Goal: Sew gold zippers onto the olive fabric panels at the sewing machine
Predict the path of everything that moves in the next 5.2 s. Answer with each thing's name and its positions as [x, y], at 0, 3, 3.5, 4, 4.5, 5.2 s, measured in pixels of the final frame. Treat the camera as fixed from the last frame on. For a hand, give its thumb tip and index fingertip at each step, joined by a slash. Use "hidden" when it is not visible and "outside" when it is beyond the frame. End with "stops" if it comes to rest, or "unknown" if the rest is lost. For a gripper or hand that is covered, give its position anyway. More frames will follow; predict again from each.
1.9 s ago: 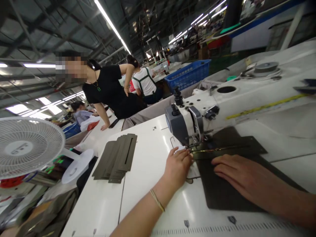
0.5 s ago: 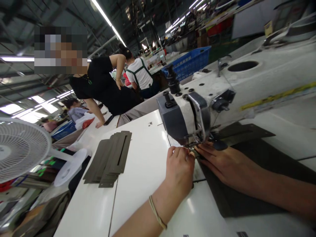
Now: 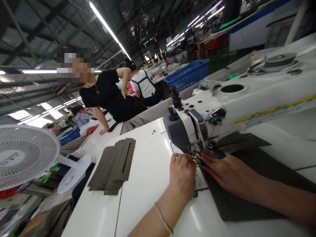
olive fabric panel with gold zipper: [242, 172] [245, 190] [252, 204] [248, 206] [242, 195] [250, 200]
left hand: [194, 163]/[195, 166] [206, 188]/[203, 181] [205, 188]/[205, 178] [205, 188]/[203, 176] [199, 178]/[203, 179] [202, 173]/[207, 169]
right hand: [204, 163]/[193, 156] [234, 143]/[246, 152] [215, 179]/[206, 174] [211, 173]/[201, 169] [219, 178]/[201, 168] [217, 178]/[201, 168]

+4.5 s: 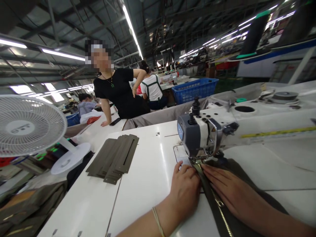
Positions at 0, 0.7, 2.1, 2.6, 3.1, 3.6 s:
olive fabric panel with gold zipper: [236, 201] [242, 207] [247, 200] [242, 190] [233, 179] [230, 172]
left hand: [198, 181]/[201, 183] [202, 177]/[206, 174] [203, 190]/[206, 184] [206, 187]/[208, 182] [202, 176]/[203, 174] [195, 171]/[198, 171]
right hand: [216, 184]/[201, 173] [215, 184]/[200, 173] [246, 232]/[222, 222] [239, 226]/[216, 210] [230, 208]/[210, 195] [227, 194]/[205, 183]

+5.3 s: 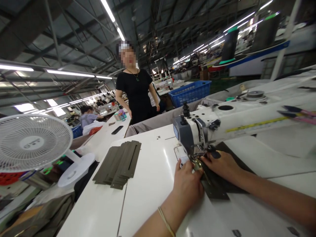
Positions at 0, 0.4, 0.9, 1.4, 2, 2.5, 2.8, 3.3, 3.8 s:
olive fabric panel with gold zipper: [222, 168] [226, 165] [225, 162] [223, 162] [221, 158] [221, 155] stops
left hand: [200, 183]/[203, 172] [203, 182]/[207, 176] [199, 183]/[205, 173] [204, 184]/[206, 179] [199, 174]/[203, 169] [198, 172]/[200, 169] [195, 170]/[199, 168] [194, 169]/[198, 169] [194, 167]/[197, 169]
right hand: [205, 159]/[203, 161] [213, 179]/[200, 171] [214, 187]/[201, 172] [219, 184]/[204, 179] [214, 172]/[200, 169] [207, 166]/[196, 164] [207, 163]/[193, 162] [207, 163]/[197, 166] [206, 162]/[197, 164]

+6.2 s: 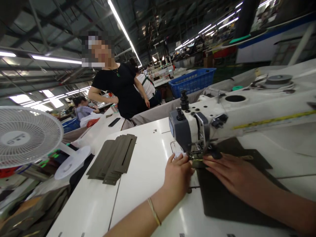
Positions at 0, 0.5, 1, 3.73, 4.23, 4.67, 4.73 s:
slotted olive fabric strip: hidden hidden hidden [117, 166] [127, 177] [140, 192] [143, 196]
left hand: [191, 171]/[194, 167] [191, 166]/[196, 168] [192, 163]/[195, 166] [126, 181]/[132, 173] unknown
right hand: [212, 164]/[204, 163] [208, 164]/[196, 162] [208, 162]/[196, 161] unknown

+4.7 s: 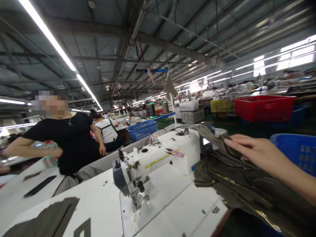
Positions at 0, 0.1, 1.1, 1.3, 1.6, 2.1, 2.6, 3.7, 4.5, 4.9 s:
olive fabric panel with gold zipper: [235, 155] [224, 176] outside outside outside [173, 236] [168, 232] outside stops
right hand: [225, 142]/[224, 149] [210, 158]/[211, 165] [169, 212]/[175, 205] [167, 213]/[170, 202] [157, 201]/[162, 199] [165, 199]/[170, 198] [158, 205]/[157, 194] outside/[145, 226] outside/[141, 227] outside/[141, 225]

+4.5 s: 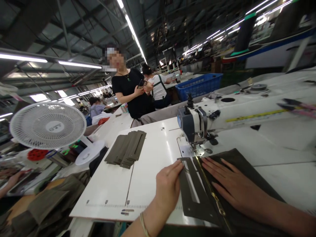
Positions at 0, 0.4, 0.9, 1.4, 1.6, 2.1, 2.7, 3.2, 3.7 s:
olive fabric panel with gold zipper: [235, 188] [234, 187] [230, 178] [232, 172] [233, 172] [233, 175] [229, 179] [227, 168] [225, 164]
slotted olive fabric strip: [195, 188] [209, 188] [206, 182] [198, 179] [198, 179] [198, 181] [207, 182] [208, 173] [207, 170]
left hand: [177, 171]/[184, 163] [200, 176]/[202, 172] [200, 172]/[201, 166] [195, 171]/[203, 164] [193, 169]/[203, 162] [193, 169]/[202, 162] [197, 170]/[202, 166] [199, 160]/[201, 156] [200, 159]/[201, 156]
right hand: [211, 182]/[201, 164] [215, 181]/[203, 163] [208, 173]/[198, 157] [207, 167]/[196, 156] [206, 167]/[197, 156] [204, 169]/[197, 155] [209, 181]/[198, 164] [211, 167]/[198, 153] [212, 168]/[198, 153]

